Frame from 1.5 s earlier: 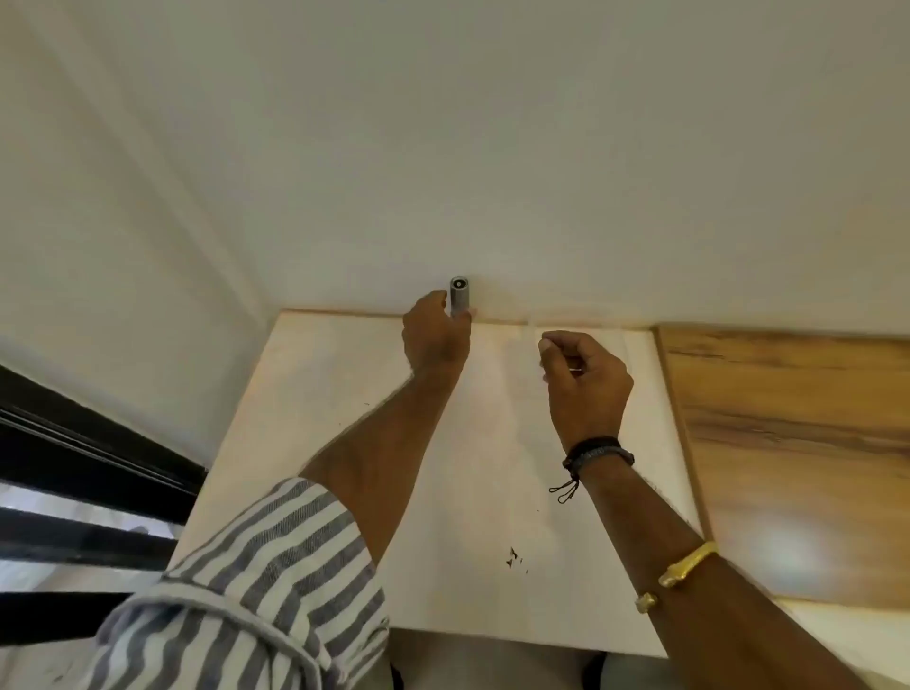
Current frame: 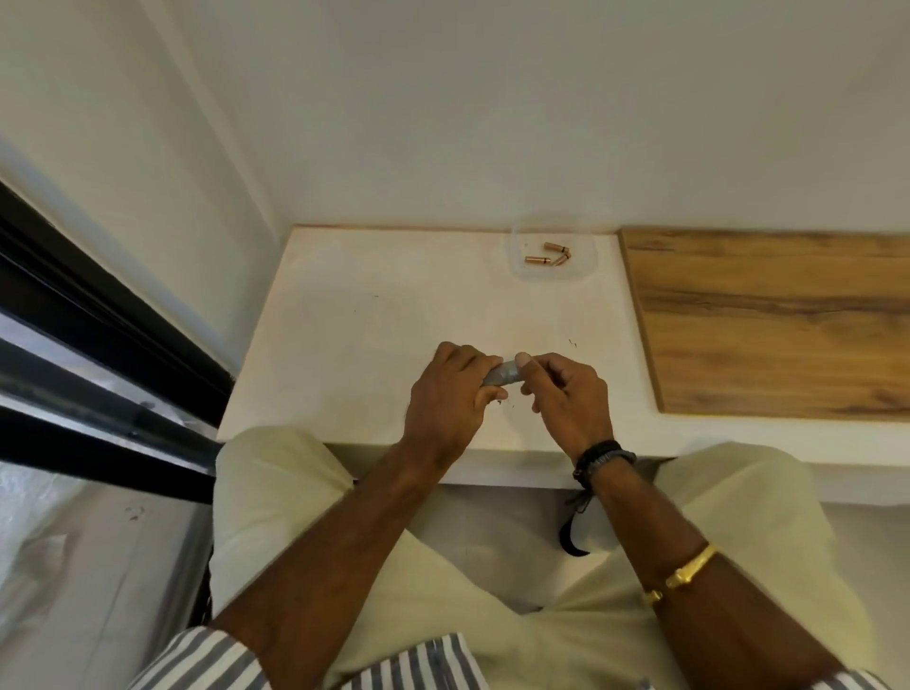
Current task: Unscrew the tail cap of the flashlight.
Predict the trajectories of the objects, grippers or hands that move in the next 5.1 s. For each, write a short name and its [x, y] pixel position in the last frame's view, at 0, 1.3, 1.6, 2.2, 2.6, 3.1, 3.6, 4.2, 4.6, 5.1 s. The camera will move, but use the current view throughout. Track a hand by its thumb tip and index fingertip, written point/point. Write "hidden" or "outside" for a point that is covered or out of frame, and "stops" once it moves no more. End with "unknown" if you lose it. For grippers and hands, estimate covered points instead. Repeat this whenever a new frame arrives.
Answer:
gray flashlight body: [495, 377] [512, 392] [499, 382] [495, 388] stops
gray flashlight tail cap: [522, 368] [535, 392] [524, 379] stops
left hand: [503, 387]/[493, 361] [519, 398]/[521, 388] [510, 385]/[508, 379] [501, 392]/[499, 380] stops
right hand: [525, 355]/[519, 369] [550, 360]/[551, 411] [528, 354]/[532, 389] [522, 366]/[522, 381] [526, 400]/[514, 378] [520, 388]/[513, 375] [520, 381]/[518, 375] [520, 383]/[519, 376] [517, 378]/[520, 362] [512, 389]/[521, 357]

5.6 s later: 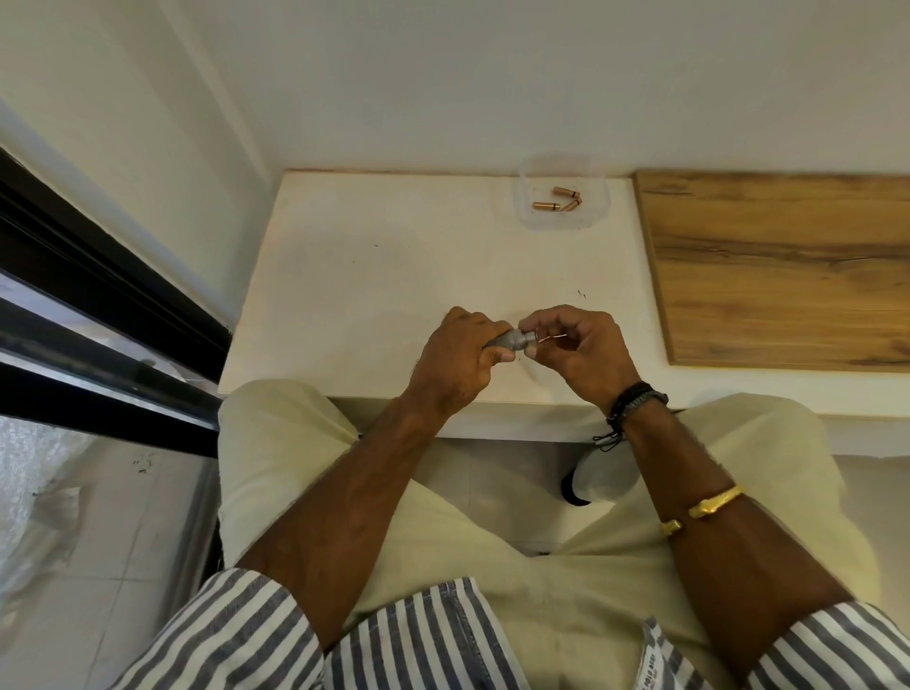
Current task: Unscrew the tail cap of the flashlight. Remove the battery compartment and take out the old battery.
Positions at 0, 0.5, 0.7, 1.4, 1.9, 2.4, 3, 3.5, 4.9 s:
gray flashlight body: [500, 341] [495, 330] [500, 323] [497, 321] [507, 321] [486, 301] [462, 286] stops
gray flashlight tail cap: [530, 337] [549, 316] [574, 306] [582, 310] stops
black battery holder: hidden hidden hidden hidden hidden [533, 313] [542, 299] [541, 301] [509, 338]
left hand: [508, 344]/[507, 333] [503, 337]/[501, 322] [508, 331]/[507, 314] [496, 330]/[499, 312] [486, 311]/[508, 307] [487, 309]/[489, 293] [465, 289]/[459, 270] [467, 298]/[458, 273] [503, 338]/[504, 317]
right hand: [531, 348]/[525, 327] [548, 322]/[552, 302] [573, 306]/[581, 297] [582, 302]/[593, 295] [530, 324]/[512, 324] [550, 313]/[545, 314] [555, 311]/[554, 308] [555, 311]/[554, 309] [517, 334]/[514, 334]

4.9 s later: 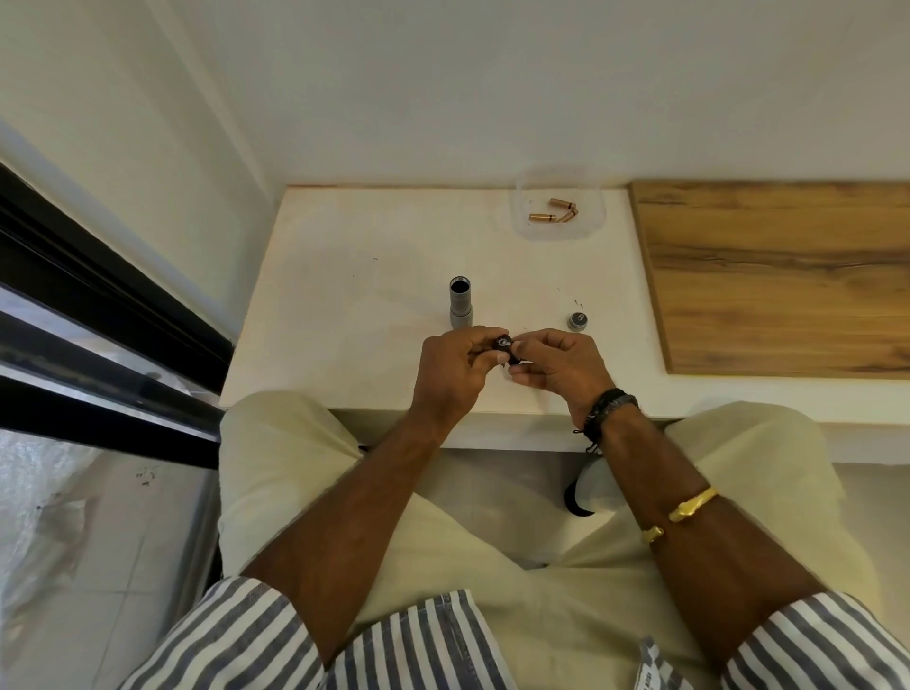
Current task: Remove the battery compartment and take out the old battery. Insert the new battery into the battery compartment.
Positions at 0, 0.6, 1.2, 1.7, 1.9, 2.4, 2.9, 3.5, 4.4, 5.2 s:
silver and orange battery: hidden hidden [530, 350] [598, 314] [596, 319] [593, 320] stops
copper-colored battery: hidden hidden hidden hidden hidden [507, 342] [507, 346] [504, 355] [500, 348] [606, 319]
right hand: [514, 345]/[511, 345] [522, 343]/[515, 341] [534, 344]/[531, 339] [605, 322]/[611, 317] [601, 324]/[604, 320] [590, 326]/[598, 320] [533, 333]/[533, 319] [509, 359]/[501, 347] [509, 361]/[503, 356] [604, 313]/[615, 316]

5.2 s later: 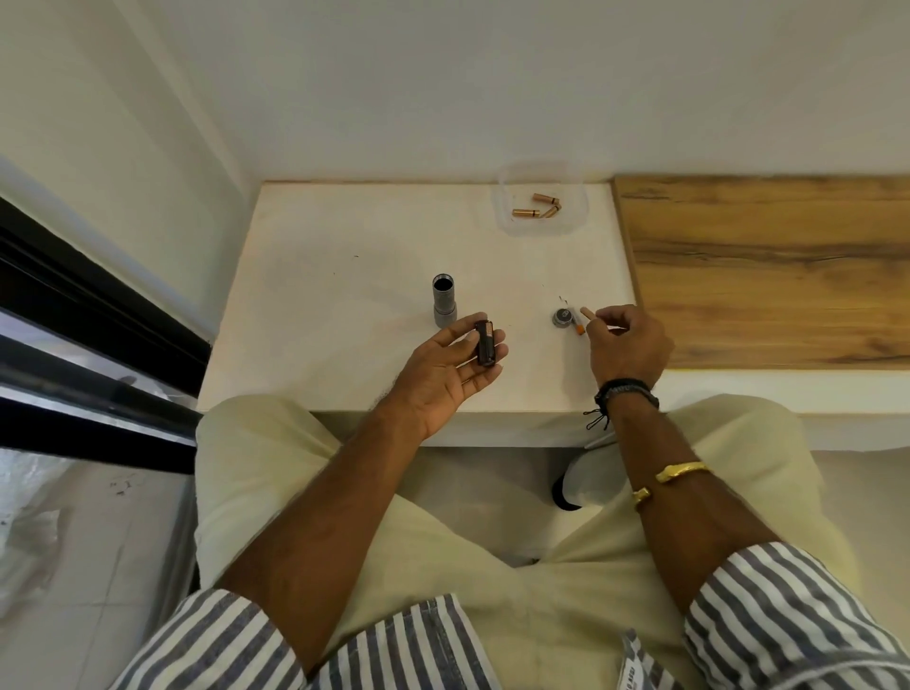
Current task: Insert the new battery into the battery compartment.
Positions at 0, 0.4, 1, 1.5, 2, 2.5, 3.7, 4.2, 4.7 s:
black battery holder: [485, 343] [485, 342] [489, 347] [494, 350] [501, 357] [493, 351] [489, 348] [489, 344] [490, 334]
black and copper battery: [491, 339] [487, 339] [491, 343] [498, 349] [507, 354] [499, 347] [593, 318] stops
left hand: [475, 338]/[487, 322] [477, 336]/[491, 320] [482, 342]/[484, 322] [484, 351]/[489, 325] [493, 352]/[499, 330] [488, 343]/[483, 320] [481, 348]/[484, 332] [481, 343]/[485, 329] [482, 331]/[490, 320]
right hand: [588, 309]/[599, 312] [585, 325]/[588, 323] [498, 337]/[496, 334] [499, 341]/[500, 342] [507, 356]/[505, 347] [500, 334]/[499, 334] [600, 320]/[597, 306] [593, 309]/[591, 302] [545, 204]/[538, 201]

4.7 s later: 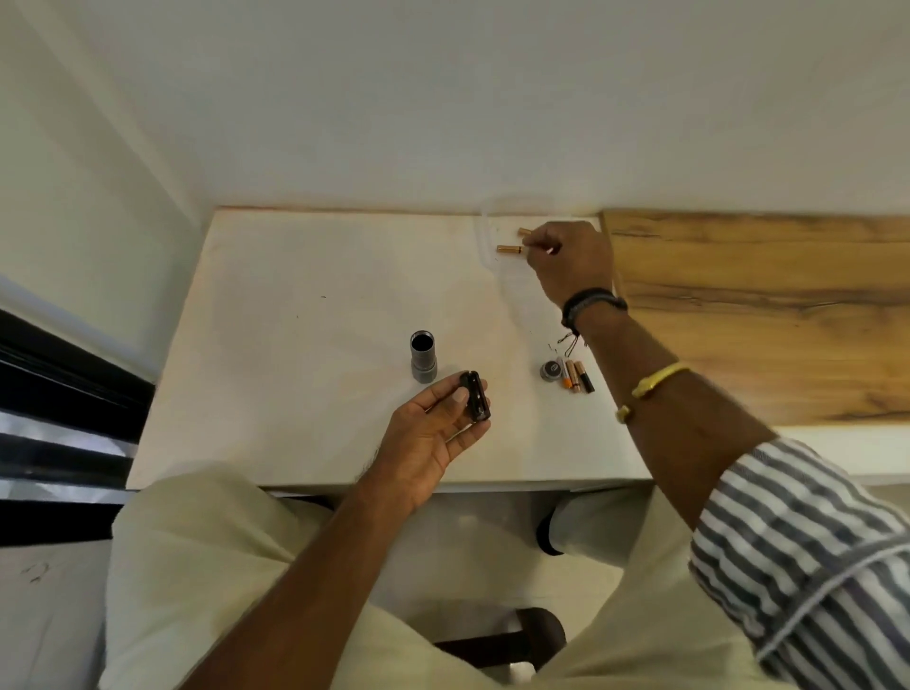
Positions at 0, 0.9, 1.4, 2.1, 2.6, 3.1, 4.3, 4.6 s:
black battery holder: [475, 397] [474, 395] [478, 405] [486, 418] [479, 421] [484, 421] [468, 402] [470, 400]
copper battery with black band: [510, 249] [510, 238] [511, 388] [497, 407] [487, 423] [488, 424] hidden hidden
left hand: [466, 396]/[474, 379] [466, 394]/[472, 377] [471, 404]/[473, 382] [477, 415]/[479, 393] [473, 416]/[473, 394] [476, 419]/[480, 395] [458, 397]/[465, 384] [460, 395]/[469, 382]
right hand: [533, 247]/[525, 242] [516, 246]/[505, 229] [528, 398]/[523, 385] [512, 398]/[510, 388] [495, 406]/[491, 393] [491, 414]/[493, 399] [539, 246]/[530, 241] [539, 235]/[530, 237]

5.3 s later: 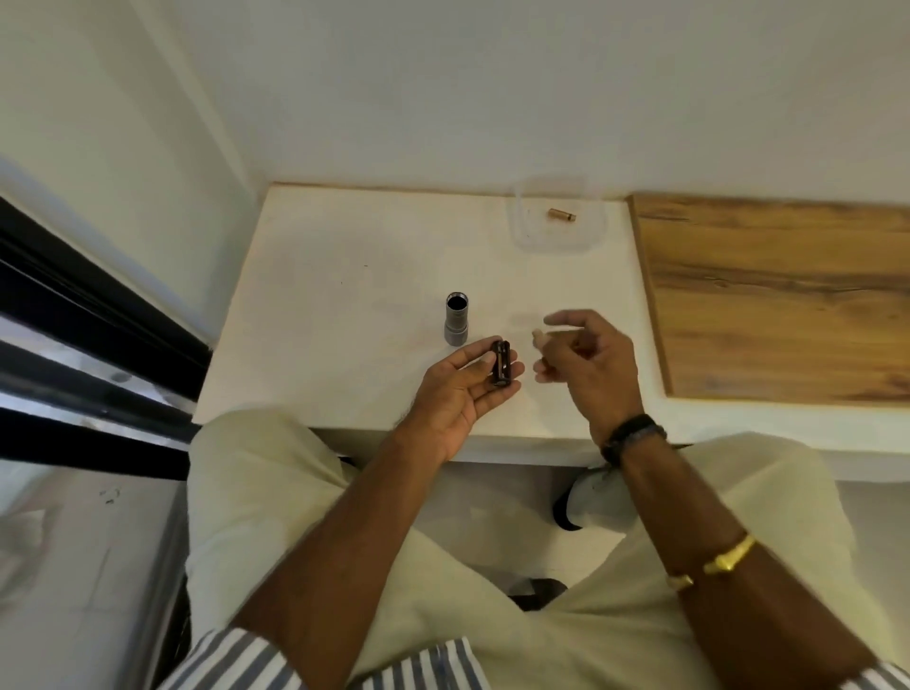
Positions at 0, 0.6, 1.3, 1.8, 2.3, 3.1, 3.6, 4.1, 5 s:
black battery holder: [502, 363] [509, 377] [507, 378] [509, 374] [493, 360] [496, 349] [505, 355] [511, 362] [528, 391]
copper battery with black band: [540, 340] [530, 371] [509, 387] [510, 376] hidden hidden hidden hidden hidden
copper battery with black band: [562, 215] [562, 215] [562, 215] [562, 215] [562, 215] [558, 211] [550, 294] [524, 353] [530, 391]
left hand: [494, 360]/[501, 345] [504, 372]/[511, 364] [503, 373]/[507, 364] [503, 369]/[508, 364] [490, 359]/[493, 350] [485, 349]/[497, 342] [495, 358]/[506, 347] [504, 366]/[511, 341] [523, 390]/[529, 371]
right hand: [543, 335]/[544, 325] [536, 366]/[546, 356] [520, 373]/[520, 359] [537, 348]/[533, 337] [582, 231]/[576, 225] [566, 209]/[572, 206] [566, 298]/[573, 285] [544, 369]/[538, 353] [540, 368]/[531, 365]

